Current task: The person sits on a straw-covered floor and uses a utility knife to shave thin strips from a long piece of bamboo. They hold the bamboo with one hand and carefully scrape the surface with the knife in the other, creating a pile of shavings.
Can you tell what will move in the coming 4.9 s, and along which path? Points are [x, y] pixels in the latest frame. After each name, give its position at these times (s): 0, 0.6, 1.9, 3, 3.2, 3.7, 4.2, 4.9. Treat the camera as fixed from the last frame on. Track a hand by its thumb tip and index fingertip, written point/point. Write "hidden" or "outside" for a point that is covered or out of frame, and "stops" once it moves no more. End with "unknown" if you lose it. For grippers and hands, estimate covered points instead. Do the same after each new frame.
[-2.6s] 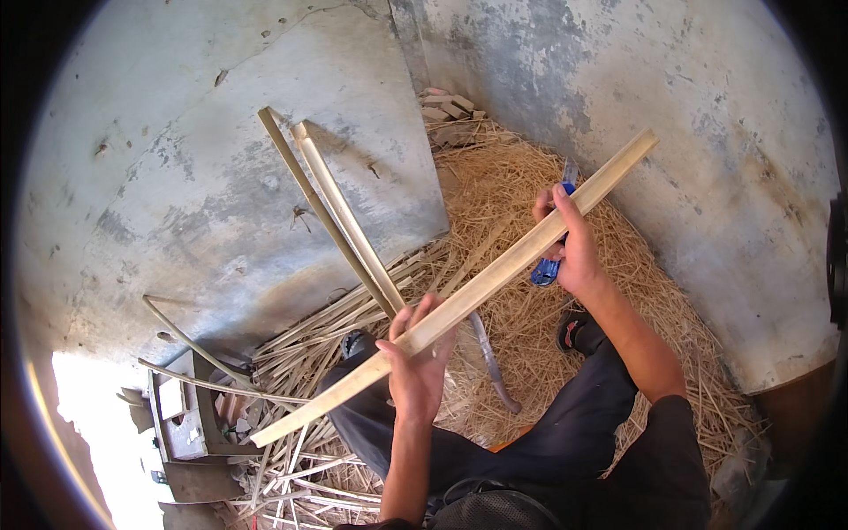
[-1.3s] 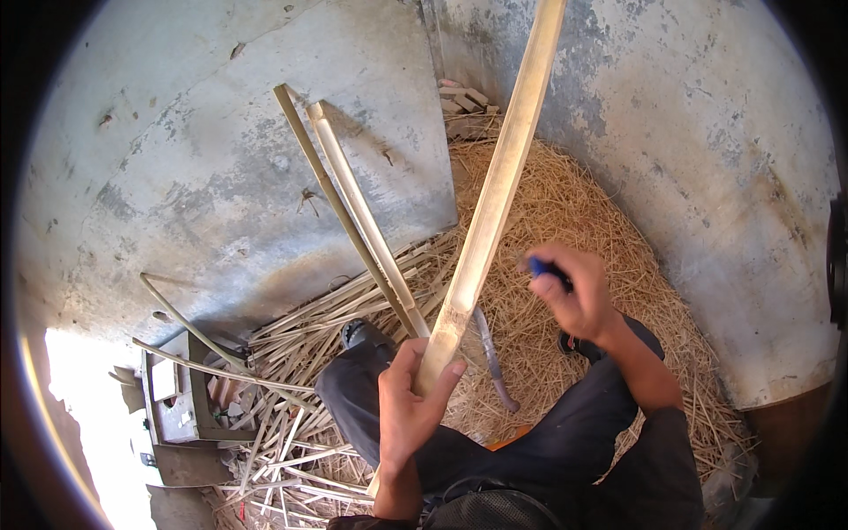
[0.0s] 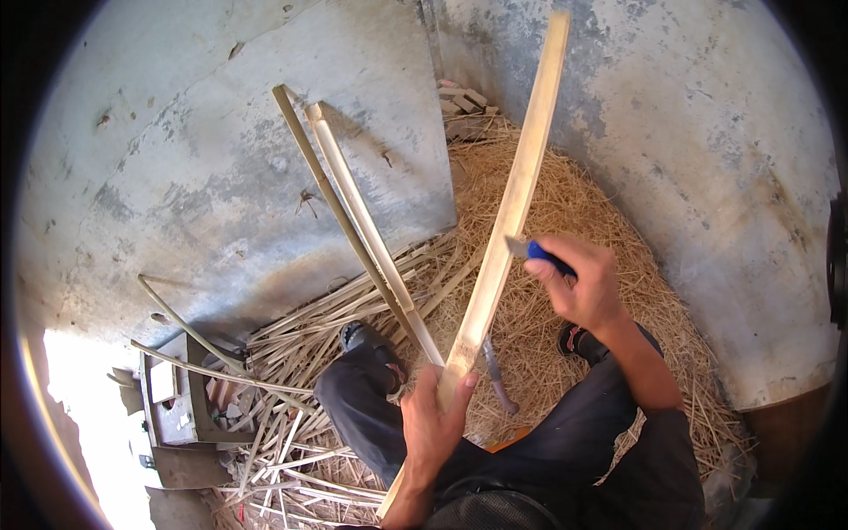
long split bamboo strip: [493, 276] [466, 254] [503, 274] [465, 251] [463, 252] [461, 259] [457, 269] [491, 269]
blue utility knife: [546, 257] [494, 333] [580, 217] [478, 334] [476, 334] [475, 332] [479, 323] [588, 204]
left hand: [466, 375]/[451, 387] [460, 366]/[441, 375] [466, 403]/[458, 394] [456, 353]/[447, 362] [453, 354]/[442, 367] [452, 358]/[442, 371] [448, 368]/[439, 375] [459, 408]/[447, 418]
right hand: [527, 266]/[535, 245] [482, 347]/[485, 318] [562, 214]/[566, 211] [474, 352]/[478, 325] [472, 350]/[476, 325] [469, 349]/[474, 325] [470, 336]/[479, 313] [570, 198]/[575, 199]

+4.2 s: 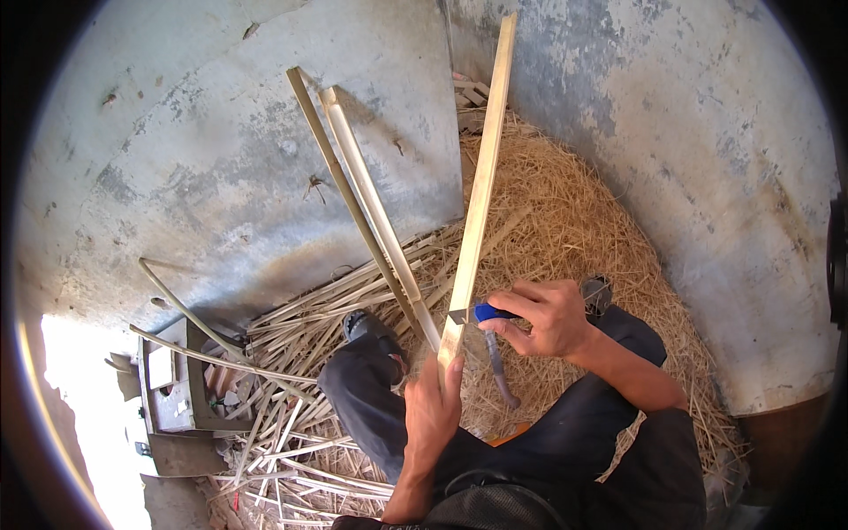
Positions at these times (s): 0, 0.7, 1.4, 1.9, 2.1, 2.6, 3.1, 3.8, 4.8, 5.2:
long split bamboo strip: [470, 258] [503, 260] [495, 252] [500, 257] [504, 263] [523, 274] [516, 289] [490, 323] [513, 256] [517, 257]
blue utility knife: [493, 313] [604, 199] [501, 345] [501, 345] [518, 324] [566, 272] [584, 216] [611, 137] [519, 354] [517, 356]
left hand: [458, 359]/[448, 366] [467, 400]/[454, 410] [474, 371]/[453, 380] [477, 372]/[457, 377] [477, 380]/[456, 388] [479, 403]/[455, 409] [467, 424]/[449, 428] [441, 453]/[432, 463] [471, 367]/[475, 387] [478, 374]/[467, 375]
right hand: [483, 326]/[493, 303] [587, 192]/[590, 194] [490, 359]/[503, 338] [491, 360]/[503, 339] [503, 339]/[516, 317] [547, 278]/[559, 264] [567, 219]/[575, 207] [592, 127]/[602, 136] [504, 370]/[511, 342] [501, 374]/[513, 345]

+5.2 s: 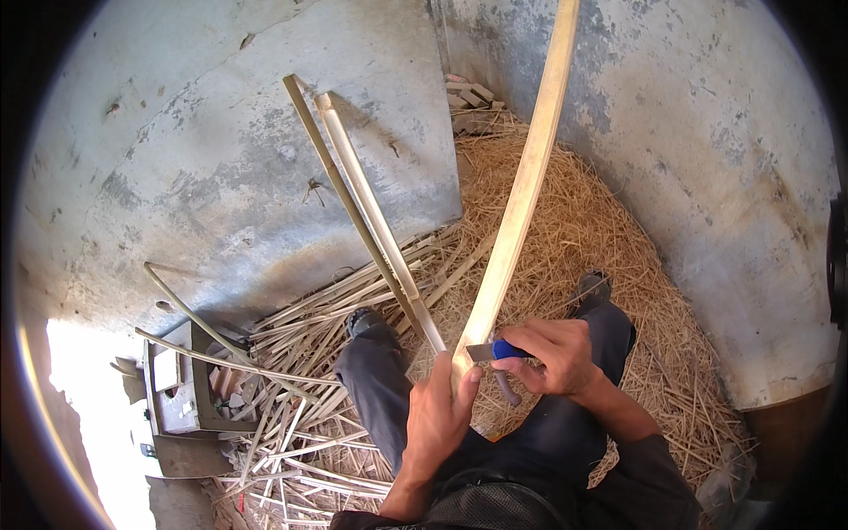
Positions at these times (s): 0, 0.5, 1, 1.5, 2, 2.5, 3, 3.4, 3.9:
long split bamboo strip: [506, 252] [505, 252] [507, 267] [504, 253] [508, 261] [494, 275] [500, 262] [501, 266] [513, 292]
blue utility knife: [507, 348] [506, 347] [591, 262] [500, 355] [503, 355] [548, 306] [495, 350] [503, 344] [582, 213]
left hand: [470, 367]/[460, 368] [468, 374]/[457, 375] [467, 397]/[448, 402] [476, 378]/[452, 385] [474, 388]/[457, 388] [459, 393]/[448, 398] [467, 378]/[456, 379] [471, 384]/[450, 393] [455, 428]/[445, 427]
right hand: [492, 366]/[503, 337] [492, 362]/[505, 335] [576, 260]/[580, 251] [484, 369]/[497, 343] [497, 352]/[510, 330] [530, 312]/[538, 298] [482, 364]/[494, 342] [489, 359]/[504, 338] [565, 213]/[576, 205]

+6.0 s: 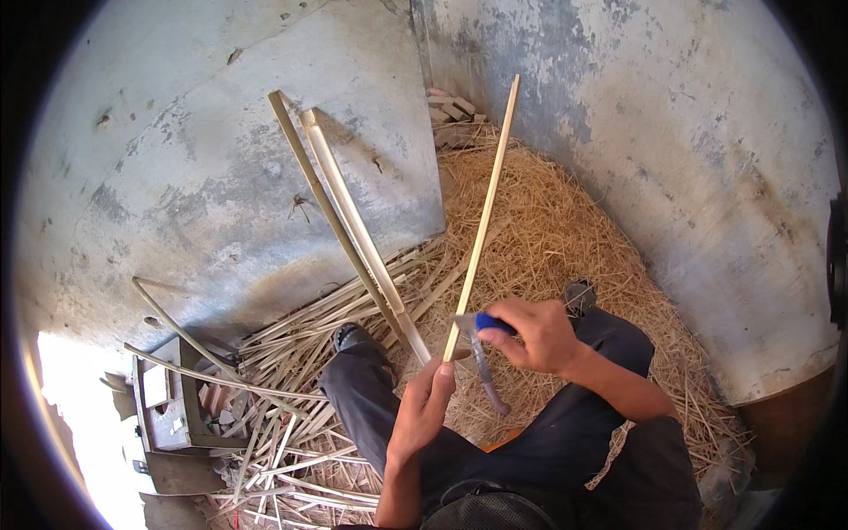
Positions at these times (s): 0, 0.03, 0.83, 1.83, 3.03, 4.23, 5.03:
long split bamboo strip: [472, 268] [471, 268] [468, 267] [451, 329] [500, 290] [469, 242] [490, 238]
blue utility knife: [492, 322] [487, 328] [478, 324] [587, 162] [552, 200] [475, 328] [568, 176]
left hand: [445, 363]/[463, 358] [446, 361]/[463, 356] [449, 353]/[451, 363] [418, 430]/[425, 446] [420, 420]/[453, 448] [432, 354]/[452, 360] [446, 381]/[451, 399]
right hand: [482, 333]/[493, 315] [476, 342]/[489, 323] [470, 339]/[479, 319] [564, 155]/[572, 161] [542, 171]/[510, 184] [463, 348]/[470, 314] [543, 173]/[547, 174]

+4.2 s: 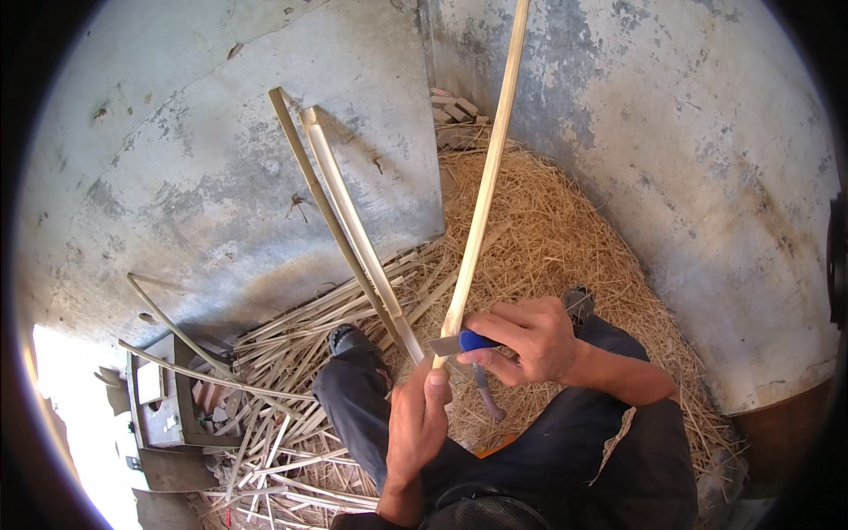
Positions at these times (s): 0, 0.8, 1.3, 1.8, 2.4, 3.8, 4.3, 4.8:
long split bamboo strip: [472, 252] [493, 247] [464, 245] [454, 249] [457, 255] [462, 277] [453, 256] [452, 258]
blue utility knife: [476, 341] [576, 188] [480, 320] [469, 327] [485, 320] [575, 214] [469, 332] [463, 332]
left hand: [432, 365]/[450, 370] [444, 392]/[449, 408] [433, 371]/[435, 385] [431, 371]/[431, 382] [434, 376]/[417, 396] [430, 405]/[412, 421] [431, 379]/[424, 392] [435, 379]/[419, 397]
right hand: [463, 360]/[471, 326] [551, 184]/[554, 184] [466, 337]/[475, 314] [458, 340]/[469, 320] [470, 336]/[481, 313] [559, 211]/[558, 205] [456, 349]/[465, 326] [454, 348]/[462, 328]

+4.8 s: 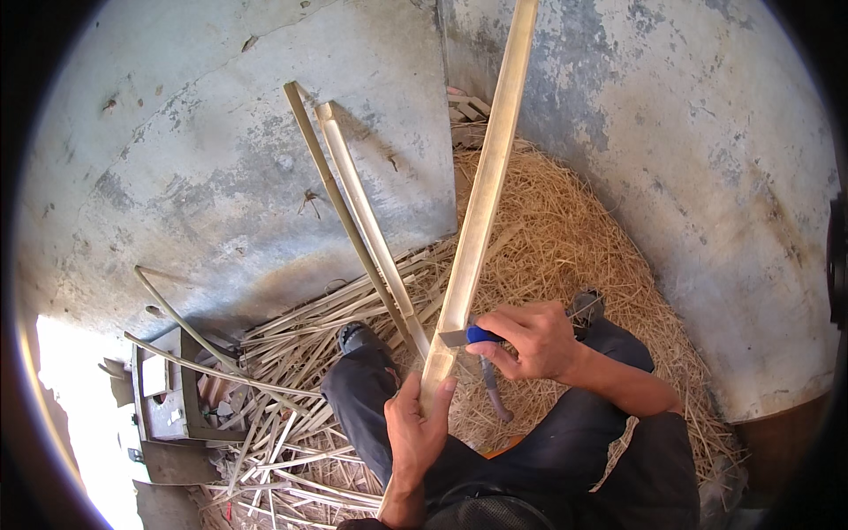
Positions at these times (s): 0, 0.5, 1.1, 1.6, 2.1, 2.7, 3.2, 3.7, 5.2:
long split bamboo strip: [470, 258] [497, 280] [489, 279] [491, 281] [506, 316] [473, 275] [466, 266] [464, 264] [470, 277]
blue utility knife: [481, 334] [555, 241] [544, 251] [540, 262] [600, 182] [532, 258] [472, 350] [474, 344] [503, 308]
left hand: [449, 380]/[432, 398] [456, 412]/[442, 421] [472, 392]/[461, 384] [470, 370]/[454, 374] [454, 435]/[444, 435] [449, 381]/[450, 382] [460, 357]/[451, 356] [467, 352]/[452, 353] [448, 381]/[438, 395]
right hand: [471, 349]/[480, 329] [537, 242]/[548, 231] [526, 259]/[536, 244] [524, 270]/[534, 255] [584, 176]/[584, 180] [518, 267]/[526, 258] [466, 364]/[473, 342] [467, 357]/[477, 339] [490, 319]/[500, 304]

